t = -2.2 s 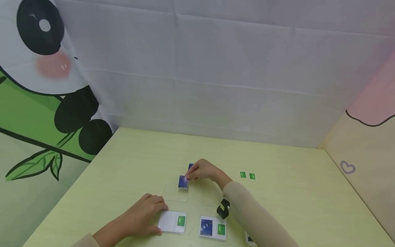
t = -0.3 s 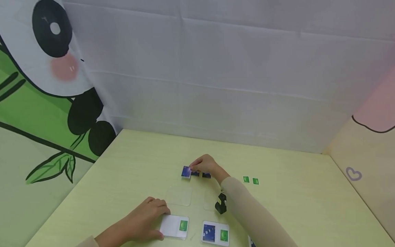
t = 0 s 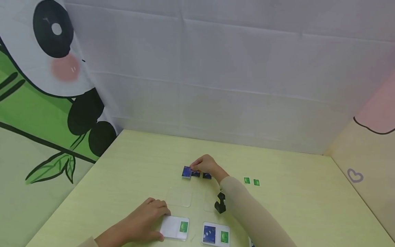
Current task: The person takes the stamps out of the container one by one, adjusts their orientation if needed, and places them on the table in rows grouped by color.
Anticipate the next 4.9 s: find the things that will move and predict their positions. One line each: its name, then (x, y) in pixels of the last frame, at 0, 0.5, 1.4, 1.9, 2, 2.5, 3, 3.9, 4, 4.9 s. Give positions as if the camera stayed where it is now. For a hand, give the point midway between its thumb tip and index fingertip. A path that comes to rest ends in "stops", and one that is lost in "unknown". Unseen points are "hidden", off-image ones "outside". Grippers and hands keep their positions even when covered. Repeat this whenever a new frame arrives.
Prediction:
dark blue stamp: (187, 172) (189, 169) (191, 164) stops
left hand: (164, 227) (168, 224) (176, 217) (177, 215) (177, 215) (176, 216) (173, 219) (170, 221) stops
right hand: (186, 167) (187, 165) (188, 160) (190, 158) (190, 158) (192, 160) (191, 167) (193, 181) (194, 181) (194, 192)

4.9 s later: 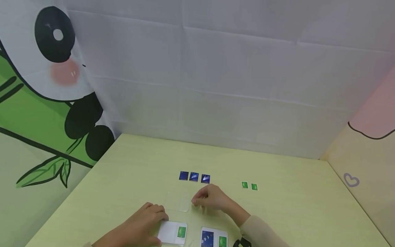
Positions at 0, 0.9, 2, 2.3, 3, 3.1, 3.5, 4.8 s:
right hand: (188, 202) (187, 209) (185, 216) (184, 218) (182, 222) (181, 222) (180, 224) (179, 228)

